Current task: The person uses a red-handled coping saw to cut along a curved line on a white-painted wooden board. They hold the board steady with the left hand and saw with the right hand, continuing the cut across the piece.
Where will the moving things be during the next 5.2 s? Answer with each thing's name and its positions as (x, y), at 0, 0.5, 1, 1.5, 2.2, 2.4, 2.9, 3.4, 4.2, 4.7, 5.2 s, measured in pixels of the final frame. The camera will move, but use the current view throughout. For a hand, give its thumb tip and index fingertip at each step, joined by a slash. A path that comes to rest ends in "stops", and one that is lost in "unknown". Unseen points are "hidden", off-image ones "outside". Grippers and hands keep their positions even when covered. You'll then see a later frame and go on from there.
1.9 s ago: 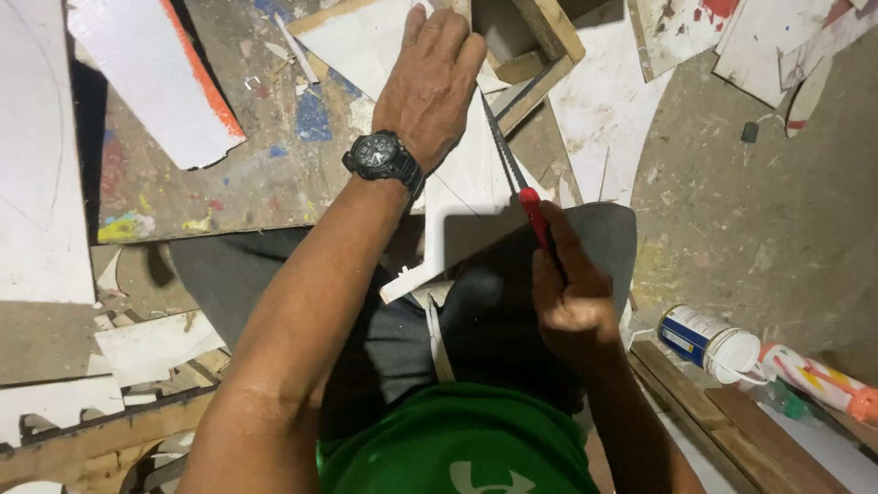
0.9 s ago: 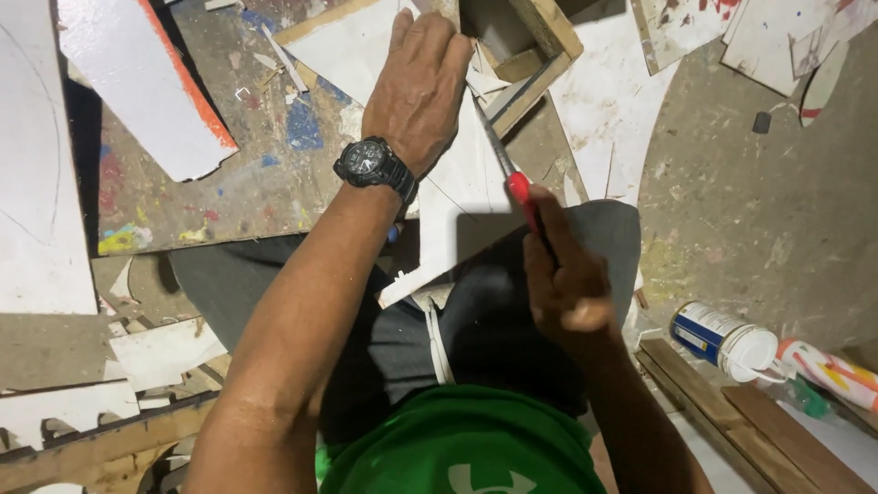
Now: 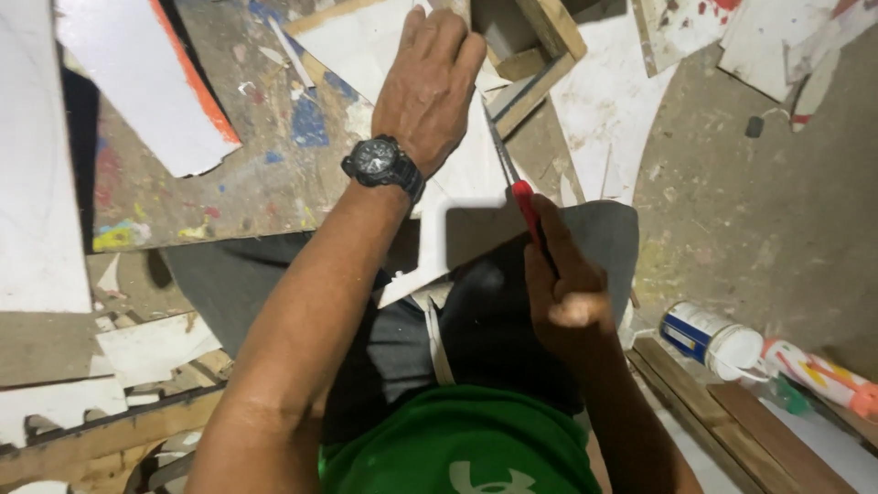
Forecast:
red-handled saw: (523, 193) (507, 167) (507, 172) (533, 227) (532, 229) (529, 224) (523, 202) (511, 180) (510, 172) (507, 181) (493, 177)
left hand: (450, 67)/(473, 49) (450, 74)/(474, 54) (447, 69)/(471, 55) (443, 70)/(473, 49) (450, 66)/(472, 57) (451, 70)/(474, 57) (446, 72)/(471, 56) (443, 71)/(471, 56) (436, 70)/(466, 50) (429, 72)/(456, 46) (463, 92)/(452, 25)
right hand: (536, 252)/(539, 202) (516, 207)/(518, 160) (514, 222)/(527, 172) (545, 293)/(551, 238) (539, 296)/(549, 239) (546, 284)/(539, 267) (532, 259)/(536, 206) (518, 224)/(523, 170) (522, 224)/(524, 168) (514, 222)/(516, 169) (501, 224)/(502, 164)

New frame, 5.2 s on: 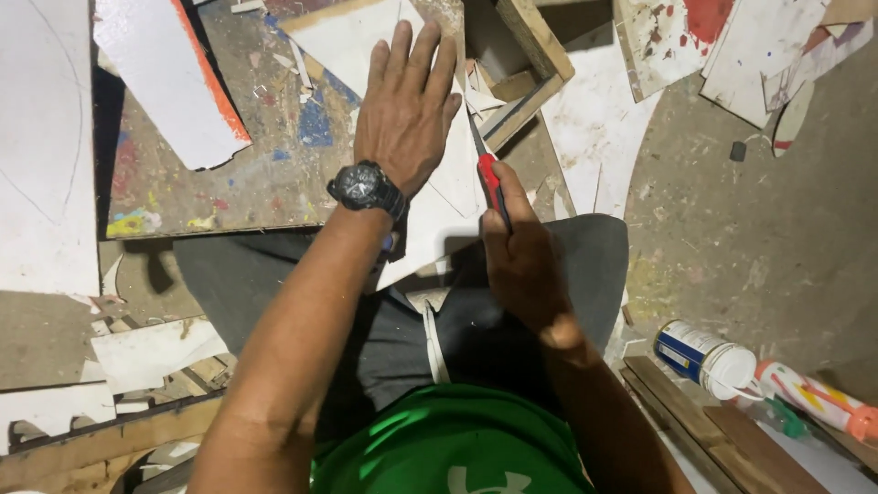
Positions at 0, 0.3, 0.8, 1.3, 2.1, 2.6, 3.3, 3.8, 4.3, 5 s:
red-handled saw: (487, 170) (483, 168) (482, 165) (475, 150) (503, 153) (503, 207) (504, 224) (489, 181) (507, 229) (482, 172)
white board with pencil curve and bare wood edge: (450, 173) (461, 177) (462, 176) (461, 171) (469, 166) (465, 174) stops
left hand: (461, 97)/(452, 36) (420, 106)/(447, 37) (434, 92)/(444, 29) (433, 93)/(443, 28) (430, 98)/(450, 30) (426, 100)/(449, 31) (438, 89)/(452, 35) (433, 90)/(452, 32) (435, 93)/(454, 33) (433, 97)/(450, 35)
right hand: (494, 212)/(495, 159) (487, 209)/(496, 160) (486, 209)/(497, 159) (479, 188)/(490, 140) (507, 200)/(513, 149) (507, 261)/(522, 206) (510, 278)/(517, 222) (488, 220)/(498, 173) (507, 289)/(521, 235) (486, 208)/(495, 167)

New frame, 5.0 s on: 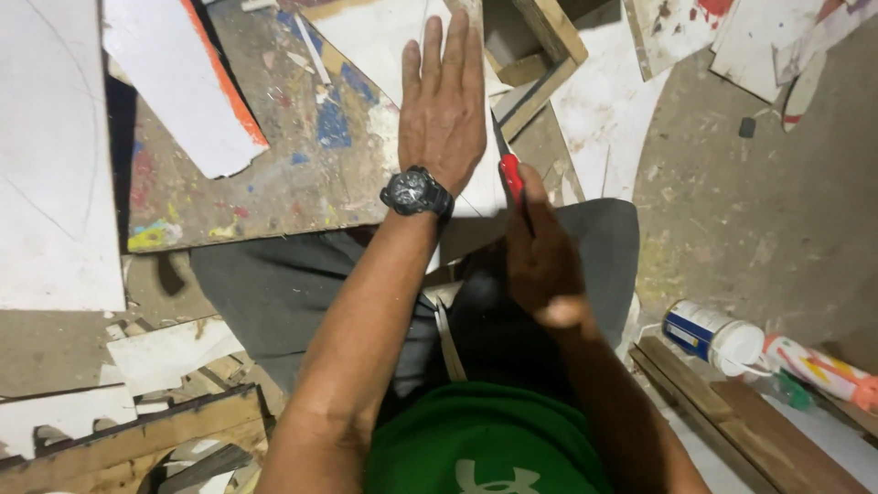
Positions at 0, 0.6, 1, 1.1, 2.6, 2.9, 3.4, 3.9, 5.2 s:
red-handled saw: (510, 172) (496, 145) (544, 201) (537, 216) (514, 186) (543, 258) (515, 181) (518, 193) (530, 224)
right hand: (516, 208)/(523, 165) (504, 179)/(505, 129) (550, 253)/(555, 203) (542, 270)/(547, 216) (515, 231)/(529, 181) (547, 319)/(556, 264) (518, 217)/(523, 171) (519, 229)/(521, 179) (533, 282)/(544, 225)

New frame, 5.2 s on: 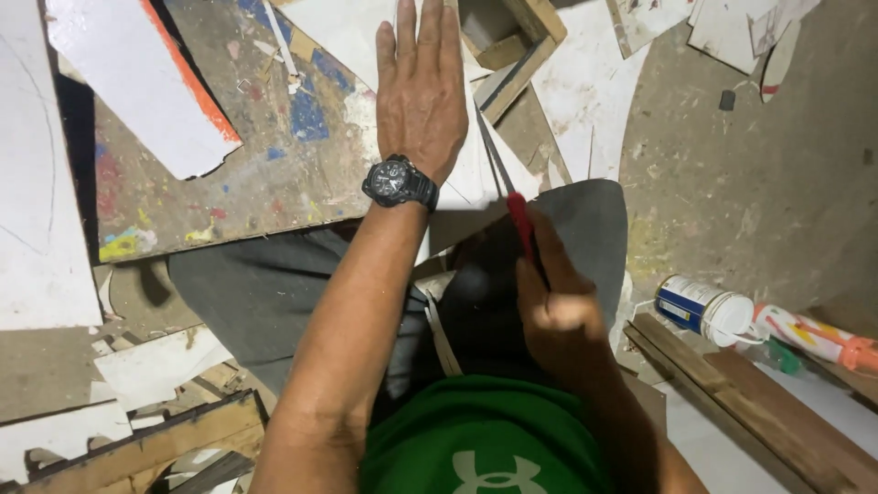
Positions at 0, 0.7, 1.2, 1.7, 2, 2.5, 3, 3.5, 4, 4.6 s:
red-handled saw: (517, 207) (494, 164) (514, 203) (524, 225) (502, 174) (530, 242) (497, 168) (511, 208) (489, 163) (486, 144)
white board with pencil curve and bare wood edge: (471, 159) (468, 160) (470, 159) (469, 156) (471, 158) (469, 157) (469, 156) (469, 158) (460, 144) (464, 150)
left hand: (431, 70)/(447, 6) (425, 74)/(445, 6) (427, 70)/(447, 4) (416, 79)/(442, 3) (422, 67)/(449, 4) (420, 74)/(444, 3) (424, 73)/(444, 4) (419, 75)/(445, 4) (405, 68)/outside (432, 55)/outside
right hand: (523, 267)/(531, 207) (502, 208)/(509, 154) (519, 251)/(519, 196) (530, 292)/(543, 298) (506, 209)/(503, 162) (542, 310)/(536, 271) (502, 211)/(509, 158) (516, 262)/(518, 208) (492, 207)/(502, 151) (491, 189)/(500, 136)

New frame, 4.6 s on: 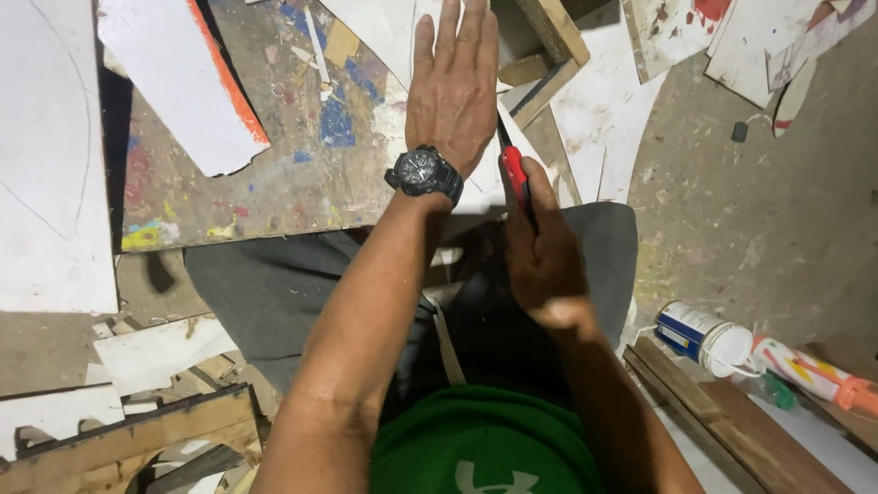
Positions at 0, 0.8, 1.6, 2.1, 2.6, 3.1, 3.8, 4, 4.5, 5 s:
red-handled saw: (513, 165) (509, 164) (515, 178) (522, 180) (534, 233) (523, 178) (514, 177) (515, 174) (514, 164) (513, 151)
left hand: (465, 72)/(489, 7) (468, 68)/(492, 38) (476, 53)/(490, 41) (470, 60)/(487, 37) (478, 56)/(490, 30) (472, 61)/(493, 43) (467, 65)/(493, 39) (477, 56)/(489, 60) (508, 40)/(503, 36) (485, 48)/(505, 37)
right hand: (516, 209)/(527, 158) (511, 205)/(519, 156) (520, 229)/(529, 174) (532, 229)/(538, 184) (541, 289)/(536, 231) (525, 218)/(531, 168) (514, 219)/(521, 164) (518, 215)/(520, 158) (518, 203)/(528, 154) (517, 186)/(522, 137)

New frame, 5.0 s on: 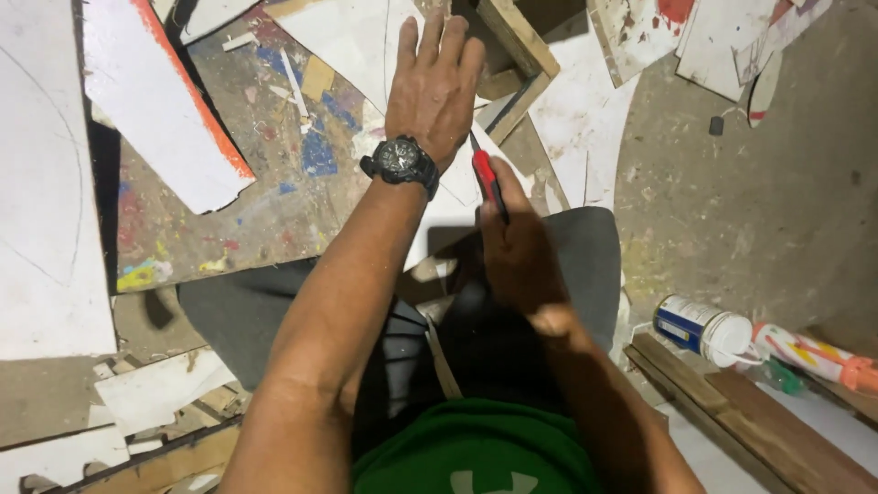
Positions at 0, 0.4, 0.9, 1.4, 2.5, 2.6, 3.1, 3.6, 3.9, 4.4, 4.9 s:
red-handled saw: (483, 169) (526, 252) (492, 200) (517, 240) (526, 247) (527, 251) (488, 175) (510, 179) (518, 233) (484, 181) (510, 216)
left hand: (451, 73)/(469, 61) (455, 64)/(471, 56) (446, 75)/(468, 61) (474, 48)/(469, 20) (451, 69)/(471, 49) (451, 70)/(469, 54) (445, 74)/(470, 53) (442, 74)/(472, 55) (442, 69)/(471, 47) stops
right hand: (489, 201)/(492, 154) (537, 339)/(536, 315) (493, 236)/(500, 186) (512, 302)/(506, 265) (538, 325)/(539, 311) (537, 323)/(530, 327) (494, 213)/(499, 167) (523, 224)/(515, 174) (530, 302)/(524, 296) (483, 214)/(492, 168) (519, 278)/(525, 217)

